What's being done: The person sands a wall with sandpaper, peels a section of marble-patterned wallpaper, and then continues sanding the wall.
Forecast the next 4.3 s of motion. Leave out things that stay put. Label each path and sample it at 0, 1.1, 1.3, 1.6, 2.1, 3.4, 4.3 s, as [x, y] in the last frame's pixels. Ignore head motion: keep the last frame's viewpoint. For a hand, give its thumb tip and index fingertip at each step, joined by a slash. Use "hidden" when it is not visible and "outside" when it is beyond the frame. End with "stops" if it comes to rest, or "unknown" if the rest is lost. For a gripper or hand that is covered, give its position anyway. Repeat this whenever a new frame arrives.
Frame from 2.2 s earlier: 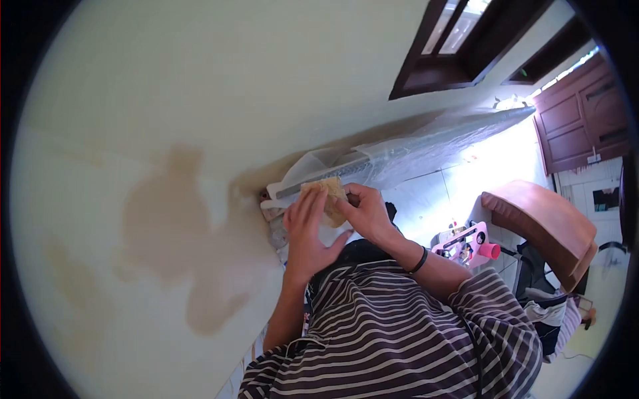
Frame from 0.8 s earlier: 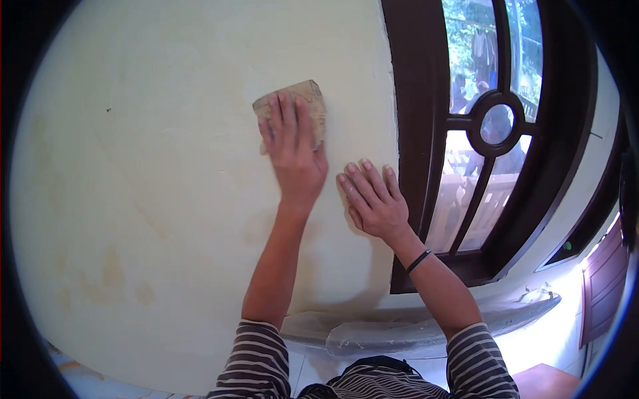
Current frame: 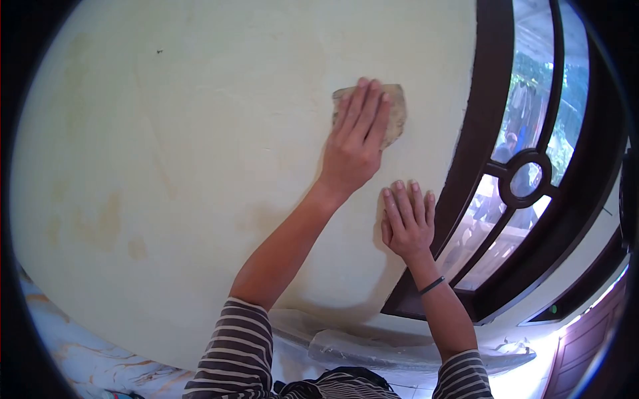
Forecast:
tan and gray sandpaper sheet: [371, 113] [260, 84] [207, 61] [177, 56] [194, 94] [172, 75] [248, 56]
left hand: [366, 128]/[385, 95] [259, 100]/[260, 69] [206, 74]/[203, 52] [189, 63]/[180, 50] [195, 108]/[193, 87] [182, 85]/[175, 70] [246, 69]/[249, 39]
right hand: [390, 213]/[386, 190] [348, 130]/[339, 96] [337, 84]/[330, 50] [341, 85]/[331, 52] [343, 88]/[331, 54] [352, 87]/[344, 53] [355, 87]/[346, 53]

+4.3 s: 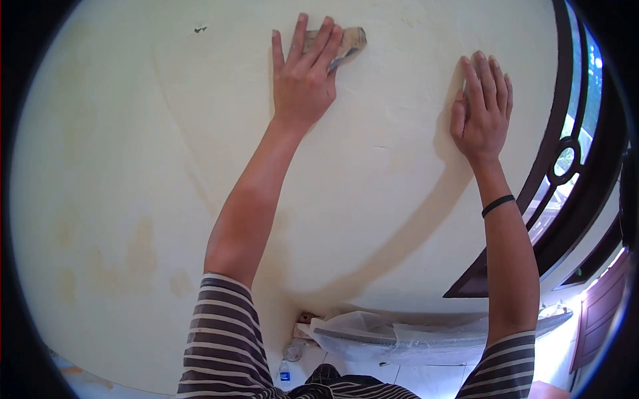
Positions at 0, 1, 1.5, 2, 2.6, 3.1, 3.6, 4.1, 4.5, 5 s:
tan and gray sandpaper sheet: [335, 46] [318, 64] [323, 74] [285, 68] [278, 71] [285, 58] [305, 54] [305, 45] [305, 39] [312, 60]
left hand: [328, 62]/[342, 26] [317, 79]/[319, 49] [312, 92]/[319, 68] [286, 76]/[280, 77] [291, 72]/[283, 54] [298, 58]/[292, 50] [322, 61]/[319, 39] [317, 55]/[318, 32] [315, 46]/[319, 23] [320, 65]/[322, 43]

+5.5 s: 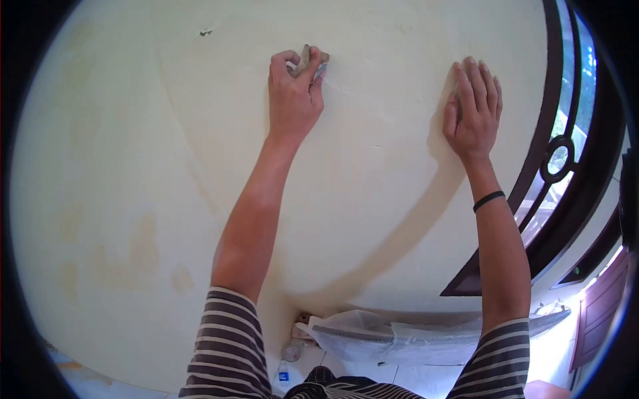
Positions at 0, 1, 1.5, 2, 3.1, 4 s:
tan and gray sandpaper sheet: [310, 64] [312, 44] [306, 61] [237, 146] [229, 185] [312, 59]
left hand: [321, 70]/[319, 49] [322, 54]/[321, 33] [315, 69]/[315, 46] [248, 147]/[243, 132] [234, 183]/[229, 179] [324, 65]/[320, 47]
right hand: [459, 98]/[456, 66] [460, 98]/[457, 65] [462, 98]/[461, 66] [478, 161]/[488, 135] [484, 192]/[502, 171] [405, 163]/[403, 134]

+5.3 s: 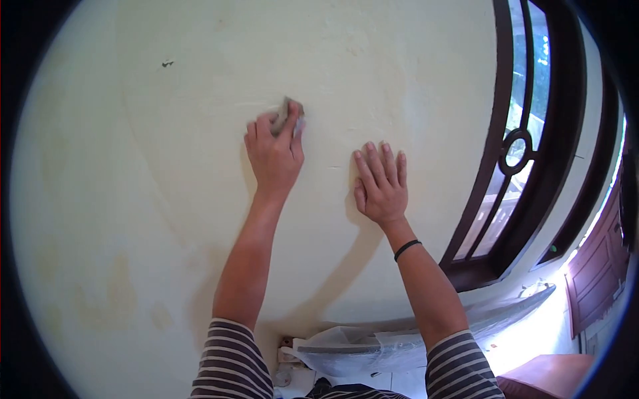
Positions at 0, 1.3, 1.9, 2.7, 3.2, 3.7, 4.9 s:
tan and gray sandpaper sheet: [288, 118] [360, 374] [425, 255] [362, 139] [405, 89] [353, 159] [412, 155]
left hand: [295, 122]/[296, 101] [361, 370]/[362, 369] [273, 184]/[255, 153] [319, 121]/[328, 87] stops
right hand: [362, 179]/[357, 152] [364, 381]/[362, 371] [425, 262]/[425, 245] [358, 154]/[352, 128] [400, 112]/[401, 85] [372, 173]/[356, 148] [427, 168]/[425, 147]

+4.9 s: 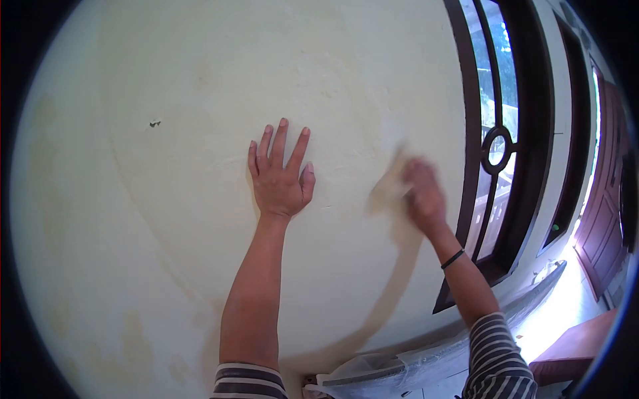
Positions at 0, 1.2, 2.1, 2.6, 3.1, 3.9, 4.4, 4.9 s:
tan and gray sandpaper sheet: [397, 180] [431, 155] [388, 203] [408, 201] [270, 175] [451, 116] [425, 61] [353, 50]
right hand: [414, 188]/[408, 169] [419, 169]/[431, 145] [397, 219]/[393, 197] [400, 224]/[407, 197] [286, 201]/[264, 173] [434, 134]/[448, 108] [415, 72]/[418, 50] [341, 73]/[326, 52]

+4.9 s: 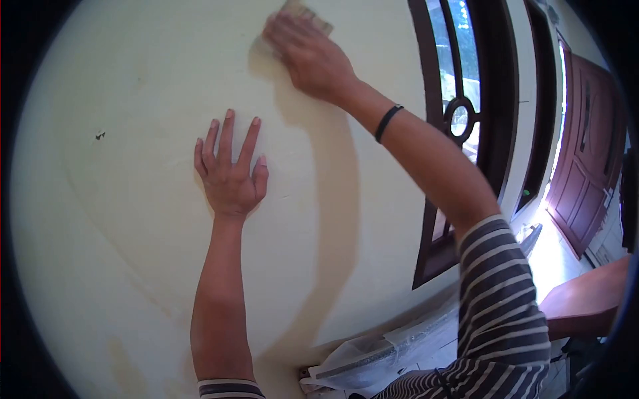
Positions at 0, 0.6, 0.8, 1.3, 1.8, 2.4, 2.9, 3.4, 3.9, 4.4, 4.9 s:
tan and gray sandpaper sheet: [298, 27] [195, 53] [166, 66] [190, 23] [167, 149] [213, 208] [188, 158] [192, 212] [183, 199] [191, 181] [197, 235]
left hand: [257, 157]/[257, 121] [260, 159]/[257, 122] [255, 169]/[251, 133] [171, 215]/[152, 194] [168, 217]/[153, 195] [166, 220]/[155, 195] [154, 228]/[146, 204] [150, 231]/[141, 207] unknown
right hand: [285, 53]/[269, 33] outside [181, 82]/[149, 82] [185, 40]/[175, 30] [195, 152]/[168, 155] [238, 215]/[207, 208] [209, 165]/[182, 153] [216, 219]/[190, 207] [209, 193]/[180, 187] [220, 186]/[188, 173] [219, 220]/[191, 226]

